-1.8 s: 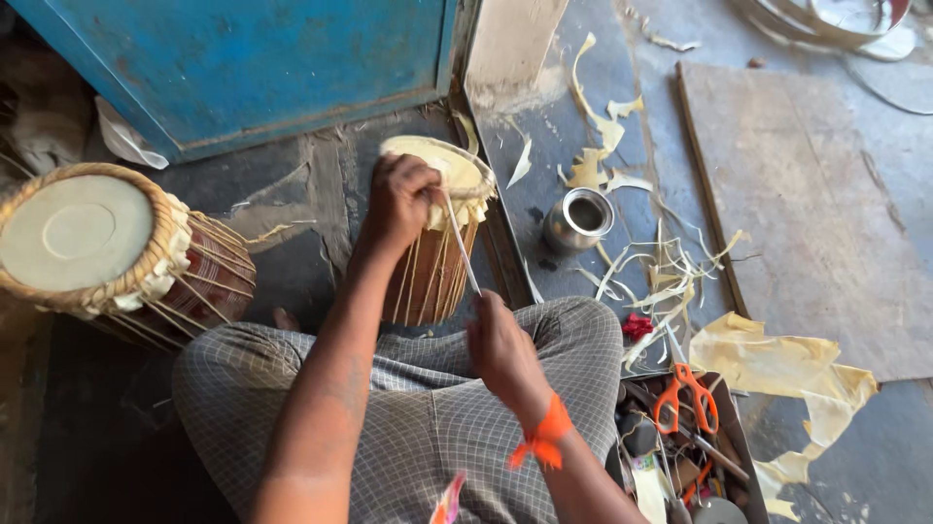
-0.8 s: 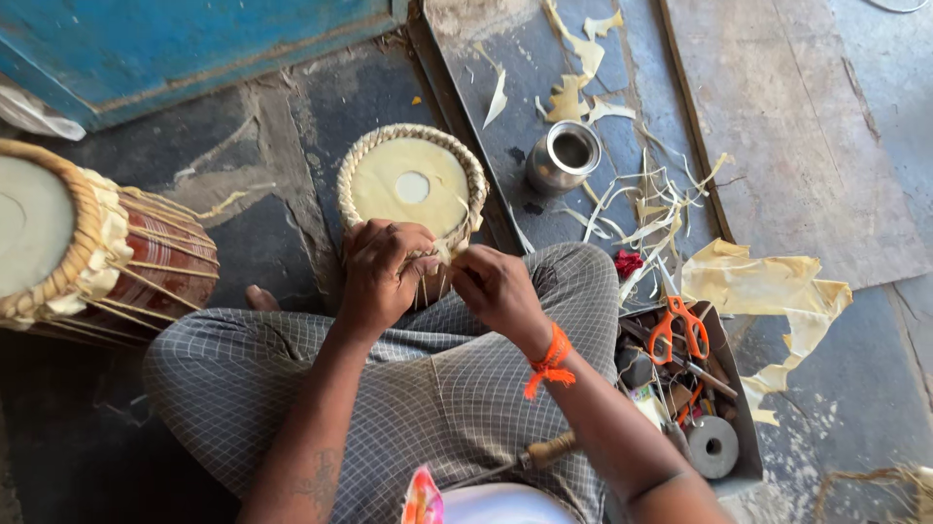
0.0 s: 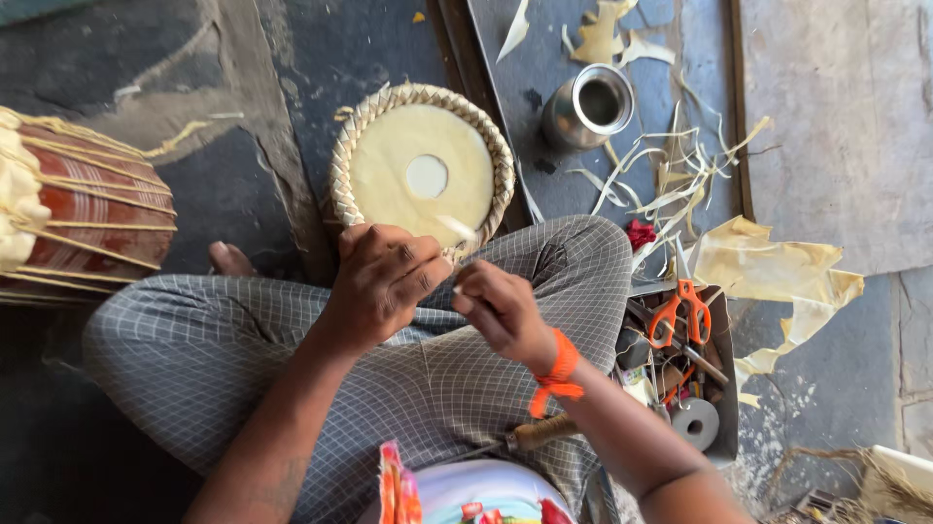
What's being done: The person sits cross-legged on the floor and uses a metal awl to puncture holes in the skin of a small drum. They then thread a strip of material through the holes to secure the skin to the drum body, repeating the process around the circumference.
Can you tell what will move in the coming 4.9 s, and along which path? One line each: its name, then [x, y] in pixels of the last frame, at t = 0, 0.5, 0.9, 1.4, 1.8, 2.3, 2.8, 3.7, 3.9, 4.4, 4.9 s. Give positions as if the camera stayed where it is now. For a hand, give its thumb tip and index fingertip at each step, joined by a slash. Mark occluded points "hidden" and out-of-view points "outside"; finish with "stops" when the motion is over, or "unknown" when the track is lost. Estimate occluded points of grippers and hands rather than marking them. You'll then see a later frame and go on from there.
small drum with braided rim: [420, 182] [419, 197] [433, 200] [421, 186] [418, 186] [415, 189] [414, 190] [410, 180] [408, 179] [409, 174] [405, 168]
metal awl with wooden handle: [518, 440] [518, 440] [542, 442] [675, 242] [663, 224] [629, 233] [670, 282] [697, 334] [698, 339] [674, 337] [602, 329]
thin pale hide strip: [456, 233] [444, 218] stops
left hand: [431, 272]/[448, 266] [465, 285]/[445, 257] [461, 288]/[436, 269] [462, 279]/[448, 256] [464, 280]/[451, 256] [463, 280]/[448, 257] [457, 288]/[451, 258] [444, 269]/[449, 252] [449, 267]/[450, 251] [457, 275]/[452, 252] [456, 262]/[452, 231]
right hand: [455, 300]/[467, 298] [507, 405]/[511, 385] [612, 481]/[594, 441] outside/[801, 229] [922, 234]/[750, 204] [881, 247]/[727, 174] [710, 315]/[643, 241] [757, 377]/[678, 314] [741, 396]/[686, 310] [689, 388]/[659, 318] [628, 366]/[605, 310]

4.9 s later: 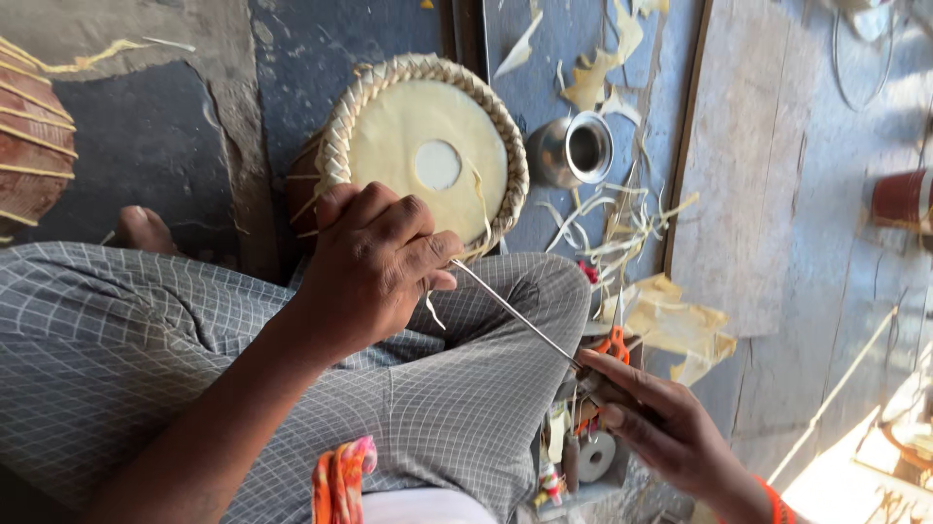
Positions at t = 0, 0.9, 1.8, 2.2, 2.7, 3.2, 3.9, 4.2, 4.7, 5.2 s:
small drum with braided rim: [415, 163] [399, 162] [472, 242] [463, 239] [458, 212] [460, 212] [417, 203] [449, 229] [405, 226] [422, 208]
metal awl with wooden handle: [583, 368] [441, 343] [527, 490] [527, 490] [486, 417] [453, 380] [450, 471] [440, 465] [409, 445] [409, 445]
thin pale hide strip: [484, 218] [484, 218] [503, 303] [490, 317] [460, 333] [456, 334] [427, 317] [468, 334] [419, 314] [441, 329]
left hand: [454, 282]/[458, 248] [444, 242]/[448, 226] [503, 282]/[493, 269] [508, 348]/[494, 318] [461, 263]/[437, 258] [462, 254]/[433, 263] [424, 245]/[421, 240] [463, 304]/[464, 291] [399, 305]/[417, 277] [417, 292]/[430, 273]
right hand: [605, 409]/[594, 353] [431, 347]/[418, 344] [522, 324]/[509, 293] [502, 321]/[495, 282] [445, 405]/[442, 347] [439, 385]/[414, 354] [467, 476]/[476, 453] [452, 462]/[462, 436] [427, 303]/[431, 293] [440, 362]/[450, 346]

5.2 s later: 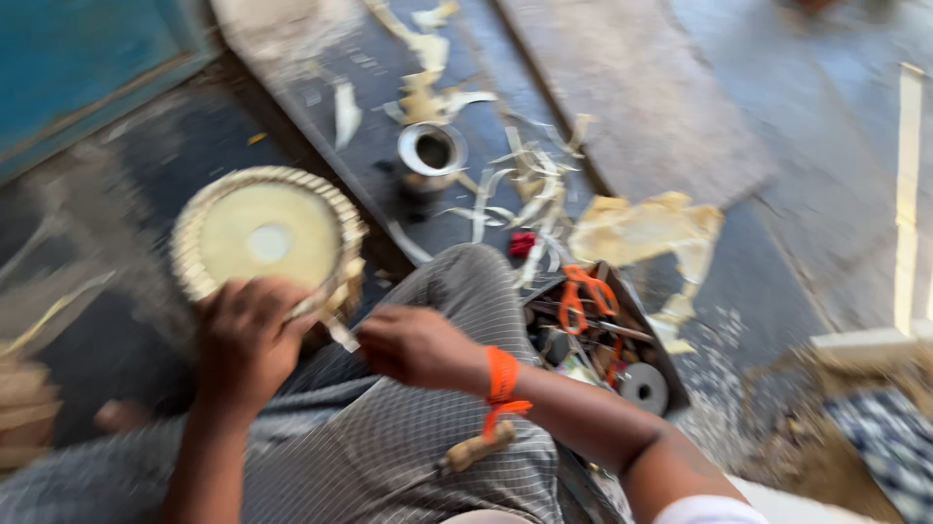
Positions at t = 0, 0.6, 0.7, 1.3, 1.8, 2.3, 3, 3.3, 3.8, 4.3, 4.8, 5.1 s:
small drum with braided rim: [270, 255] [271, 236] [272, 234] [276, 242] [278, 232] [282, 236] [286, 241] [281, 246] [274, 265] [259, 227] [281, 230] [262, 227]
metal awl with wooden handle: [448, 463] [448, 463] [448, 463] [448, 463] [448, 463] [483, 312] [359, 248] [428, 170] [496, 175] [494, 153] [489, 117] [348, 121]
thin pale hide strip: [341, 332] [319, 302] [316, 296] [328, 314] [339, 334] [339, 322] stops
left hand: [314, 316]/[303, 295] [305, 306]/[292, 279] [305, 302]/[291, 274] [310, 312]/[301, 276] [313, 306]/[299, 270] [331, 306]/[289, 260] [329, 299]/[257, 240] [324, 313]/[279, 261] [325, 326]/[296, 296] [275, 270]/[254, 247] [284, 275]/[279, 239] [267, 276]/[265, 245]
right hand: [366, 360]/[366, 343] [346, 316]/[363, 308] [339, 313]/[356, 285] [322, 333]/[337, 312] [369, 375]/[377, 361] [449, 352]/[441, 361] [319, 250]/[332, 252] [419, 224]/[423, 182] [483, 175]/[496, 163] unknown

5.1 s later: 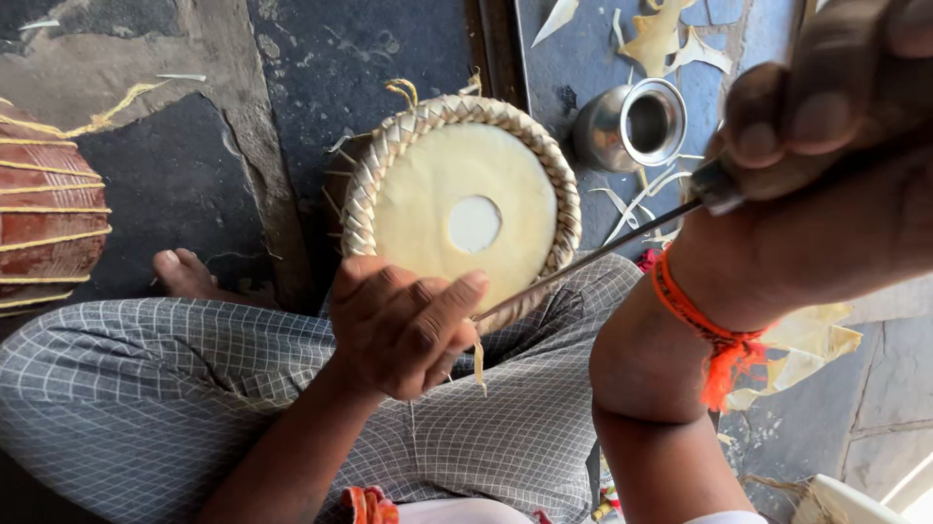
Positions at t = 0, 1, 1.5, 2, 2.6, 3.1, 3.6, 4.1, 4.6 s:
small drum with braided rim: [456, 215] [447, 224] [450, 233] [487, 246] [481, 191] stops
metal awl with wooden handle: [714, 189] hidden hidden [494, 227] [511, 195] stops
thin pale hide strip: [480, 361] [480, 361] [480, 361] [480, 361] [491, 343] [454, 332] [448, 319] [452, 314] [513, 389]
left hand: [465, 325]/[476, 278] [454, 318]/[458, 272] [458, 314]/[460, 283] [470, 337]/[462, 314] [454, 333]/[441, 336] [446, 326]/[425, 334] [441, 313]/[422, 314] [454, 315]/[433, 317] [434, 309]/[389, 298]

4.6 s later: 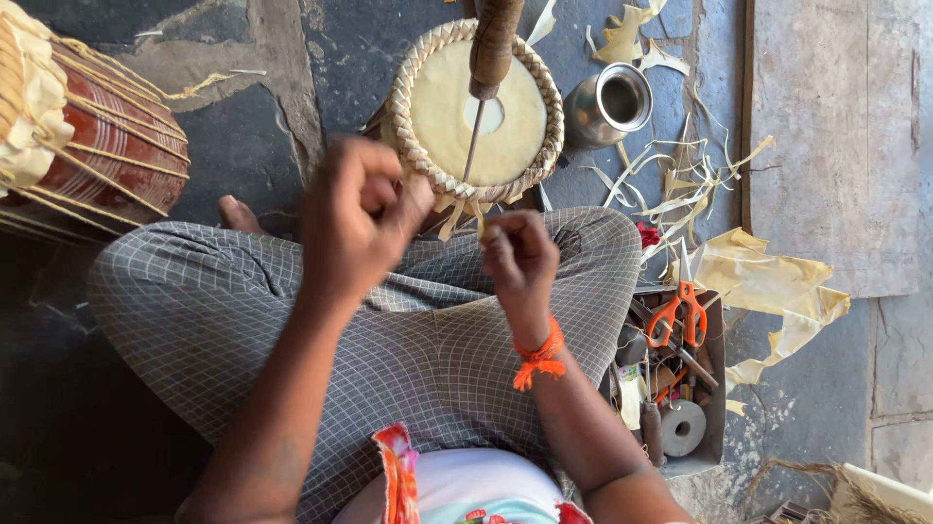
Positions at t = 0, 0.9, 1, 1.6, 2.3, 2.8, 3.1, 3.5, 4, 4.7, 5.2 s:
small drum with braided rim: [472, 124] [467, 149] [473, 148] [467, 145] [470, 138] [471, 140] [481, 147] [480, 154] [475, 144] [457, 122] [450, 124]
metal awl with wooden handle: [484, 87] [764, 70] [488, 317] [454, 415] [454, 415] [454, 415] [454, 415] [538, 368] [698, 116] [697, 109] [566, 60]
thin pale hide strip: [452, 218] [452, 218] [452, 218] [452, 218] [494, 258] [489, 267] [481, 266] stops
left hand: [426, 186]/[392, 172] [527, 96]/[500, 42] [521, 72]/[512, 26] [480, 242]/[462, 187] [477, 223]/[459, 186] [468, 217]/[452, 197] [476, 233]/[464, 203] [491, 221]/[471, 188] [496, 191]/[488, 184] [490, 157]/[474, 141] [478, 145]/[462, 141]
right hand: [492, 227]/[491, 224] [573, 135]/[581, 72] [475, 356]/[455, 320] [483, 204]/[480, 188] [478, 208]/[479, 189] [486, 191]/[484, 180] [481, 347]/[463, 329] [527, 363]/[495, 382] [691, 109]/[736, 99] [806, 28]/[773, 40] outside

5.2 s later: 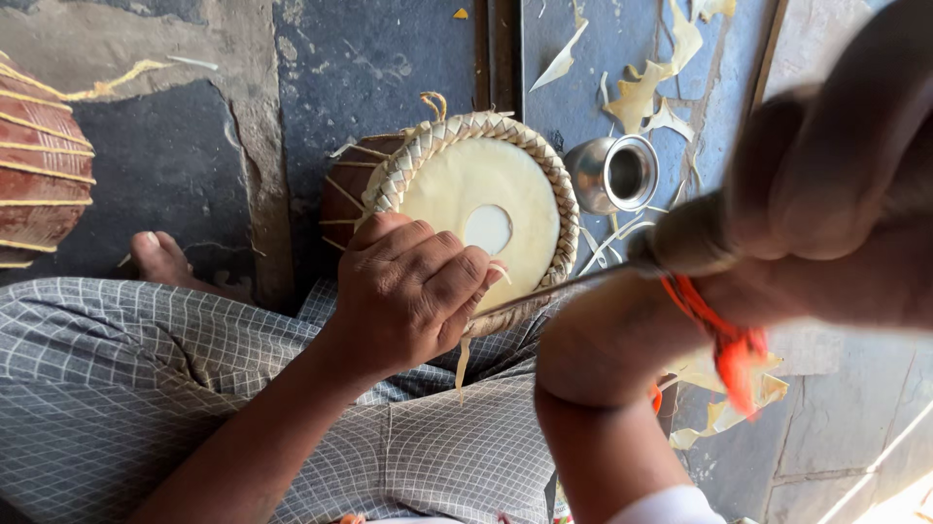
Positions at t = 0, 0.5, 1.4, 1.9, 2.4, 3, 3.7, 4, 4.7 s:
small drum with braided rim: [464, 223] [455, 222] [491, 273] [485, 265] [485, 265] [485, 265] [485, 265] [485, 265] [506, 252]
metal awl with wooden handle: [649, 255] [553, 231] [523, 206] [523, 206] [523, 206] [523, 206] [523, 206] [523, 206] hidden
thin pale hide strip: [464, 361] [464, 361] [464, 361] [421, 353] [420, 362] [413, 344] [436, 355] [462, 413] [462, 413]
left hand: [501, 274]/[480, 262] [491, 269]/[476, 263] [491, 307]/[488, 284] [444, 370]/[412, 376] [433, 368]/[399, 376] [418, 345]/[391, 350] [471, 366]/[438, 349] [458, 421]/[434, 366] [488, 372]/[503, 369]
right hand: [665, 188]/[626, 171] [643, 118]/[607, 120] [642, 237]/[684, 194] [402, 393]/[394, 393] [443, 386]/[449, 378] [469, 369]/[466, 362] [461, 366]/[459, 355] [519, 401]/[511, 395] [678, 178]/[728, 107]

